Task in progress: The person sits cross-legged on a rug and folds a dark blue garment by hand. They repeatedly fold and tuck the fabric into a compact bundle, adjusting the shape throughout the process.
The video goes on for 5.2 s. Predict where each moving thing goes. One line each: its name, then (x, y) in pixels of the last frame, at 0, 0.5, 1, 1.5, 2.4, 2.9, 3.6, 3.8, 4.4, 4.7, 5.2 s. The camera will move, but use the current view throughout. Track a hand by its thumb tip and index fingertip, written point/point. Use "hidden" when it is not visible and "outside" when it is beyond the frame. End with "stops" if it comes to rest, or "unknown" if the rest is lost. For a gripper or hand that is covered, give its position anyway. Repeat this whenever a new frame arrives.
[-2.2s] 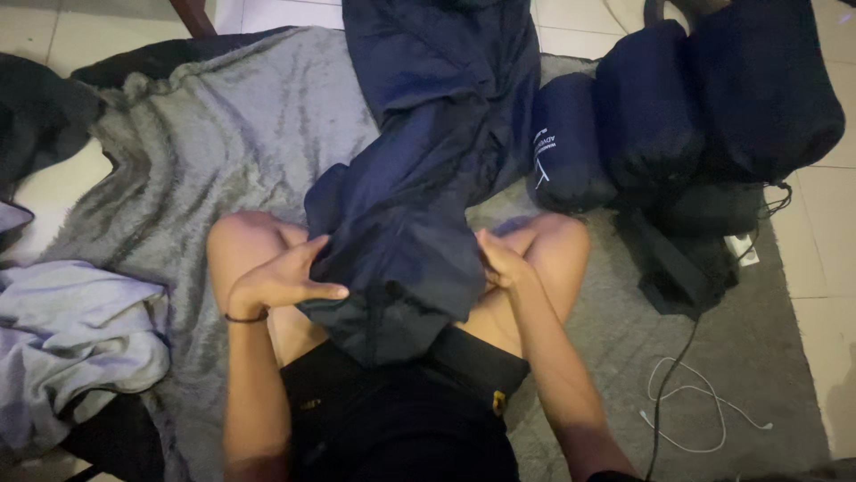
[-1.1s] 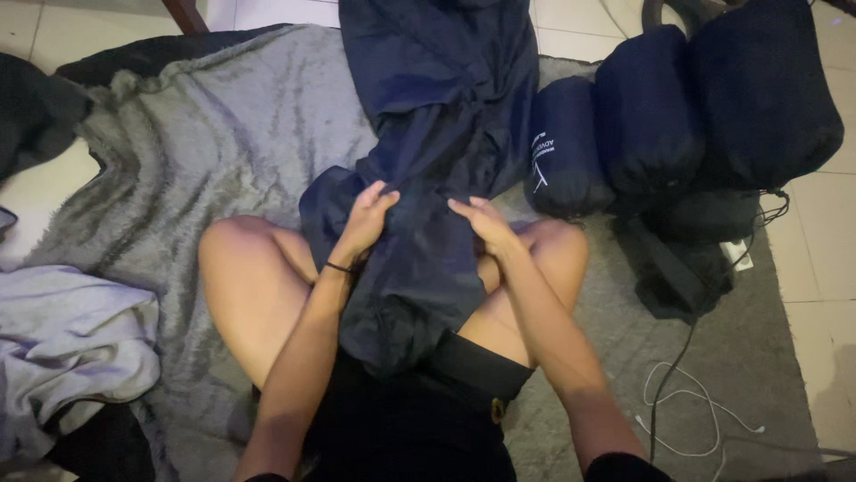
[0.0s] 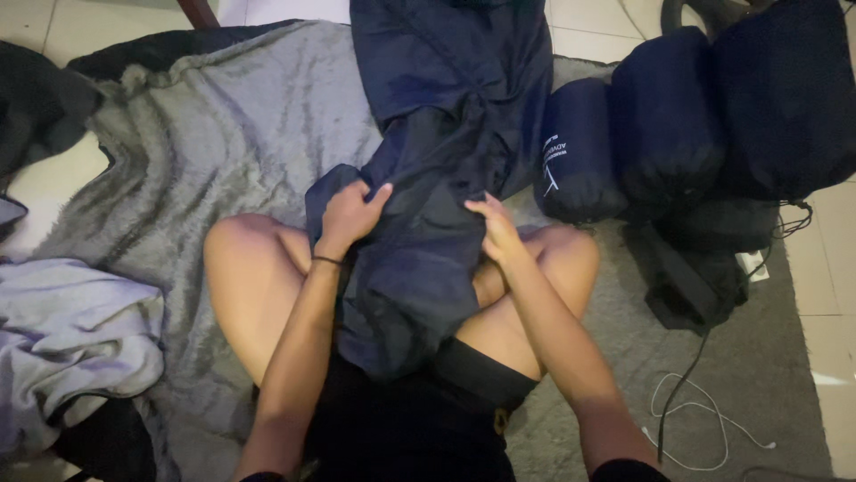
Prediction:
left hand: (395, 192)/(373, 210) (400, 157)/(399, 168) (350, 168)/(355, 178) (366, 186)/(354, 188) (355, 183)/(352, 198) (362, 185)/(351, 181) (349, 193)/(331, 192) (365, 201)/(342, 215) (322, 171)/(333, 195) (324, 170)/(333, 189) (352, 178)/(360, 195)
right hand: (464, 203)/(466, 190) (457, 196)/(464, 196) (436, 212)/(443, 214) (472, 186)/(473, 214) (479, 186)/(472, 187) (498, 184)/(493, 188) (465, 207)/(467, 209) (462, 215)/(465, 219) (484, 193)/(488, 195) (467, 207)/(473, 210) (496, 178)/(498, 190)

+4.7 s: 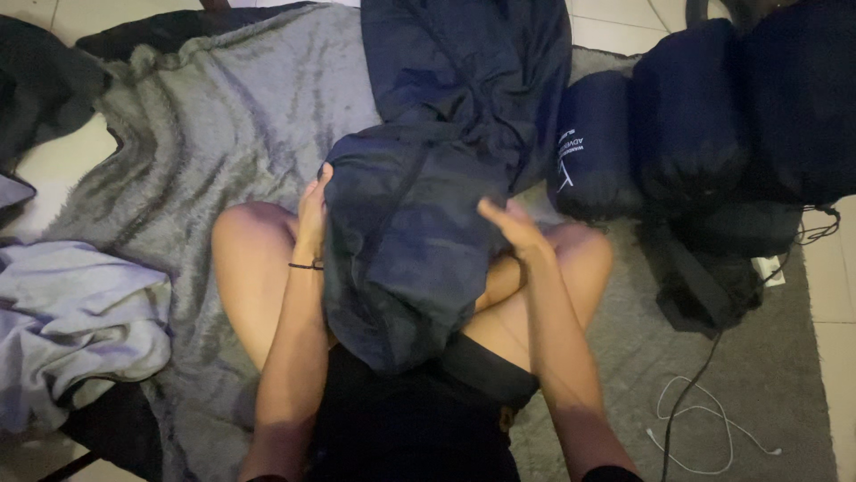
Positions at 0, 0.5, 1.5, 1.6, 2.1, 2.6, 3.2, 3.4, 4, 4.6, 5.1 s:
left hand: (336, 160)/(345, 180) (364, 169)/(372, 187) (343, 166)/(347, 179) (337, 166)/(340, 177) (354, 187)/(351, 187) (325, 252)/(316, 249) (399, 163)/(368, 155) (395, 171)/(389, 178) (376, 231)/(376, 197) (361, 181)/(351, 178) (369, 200)/(369, 183)
right hand: (481, 201)/(486, 205) (512, 173)/(512, 185) (522, 183)/(522, 191) (517, 190)/(521, 196) (493, 204)/(492, 212) (492, 290)/(487, 286) (453, 222)/(461, 224) (475, 203)/(491, 207) (441, 201)/(433, 208) (461, 168)/(462, 159) (439, 188)/(445, 200)

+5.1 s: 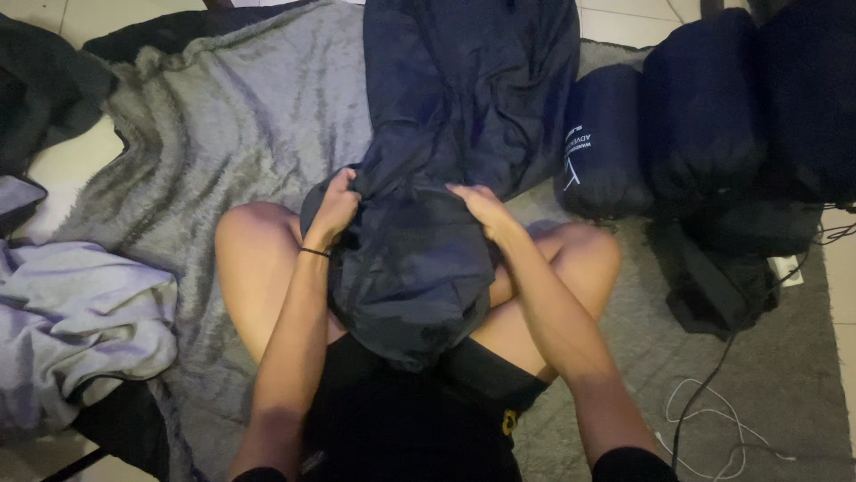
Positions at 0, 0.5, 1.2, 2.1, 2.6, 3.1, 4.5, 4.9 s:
left hand: (369, 199)/(369, 181) (369, 157)/(373, 173) (361, 178)/(347, 144) (339, 190)/(329, 136) (373, 213)/(354, 222) (398, 276)/(373, 286) (359, 173)/(362, 193) (364, 172)/(367, 194)
right hand: (440, 186)/(447, 198) (480, 159)/(485, 156) (488, 160)/(500, 169) (470, 192)/(475, 192) (481, 164)/(485, 179) (491, 174)/(497, 174) (458, 224)/(469, 209) (488, 199)/(503, 192)

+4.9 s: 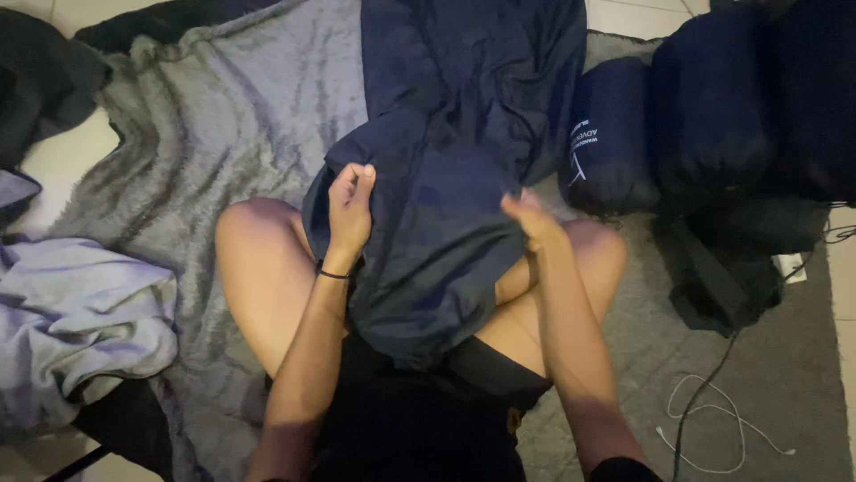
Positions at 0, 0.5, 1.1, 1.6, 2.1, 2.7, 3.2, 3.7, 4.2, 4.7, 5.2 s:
left hand: (369, 168)/(373, 190) (364, 168)/(366, 188) (357, 172)/(359, 189) (382, 157)/(346, 160) (379, 146)/(378, 172) (383, 156)/(383, 181) (360, 168)/(351, 190) (372, 187)/(349, 198) (381, 175)/(370, 175) (397, 167)/(385, 171) (381, 165)/(383, 172)
right hand: (495, 195)/(509, 188) (483, 219)/(480, 204) (496, 231)/(484, 212) (492, 169)/(491, 196) (498, 167)/(498, 178) (497, 173)/(501, 187) (515, 191)/(510, 190) (486, 173)/(499, 182) (466, 190)/(480, 203) (475, 166)/(491, 186) (484, 166)/(495, 173)

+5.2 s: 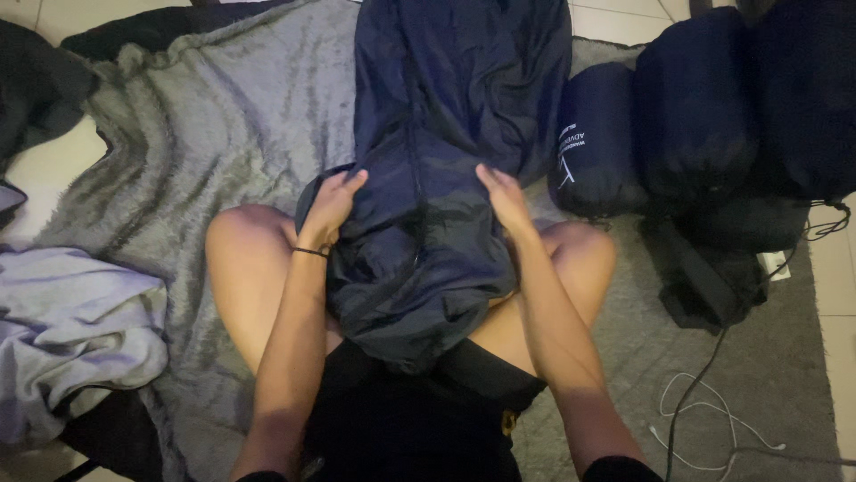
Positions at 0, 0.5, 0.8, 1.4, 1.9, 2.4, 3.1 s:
left hand: (370, 170)/(372, 177) (378, 173)/(365, 168) (370, 169)/(368, 185) (357, 161)/(360, 178) (353, 156)/(360, 173) (367, 160)/(371, 180) (366, 160)/(371, 176)
right hand: (472, 169)/(483, 177) (465, 175)/(472, 190) (479, 172)/(498, 162) (484, 168)/(499, 166) (492, 159)/(509, 180) (486, 156)/(499, 171) (505, 152)/(518, 169)

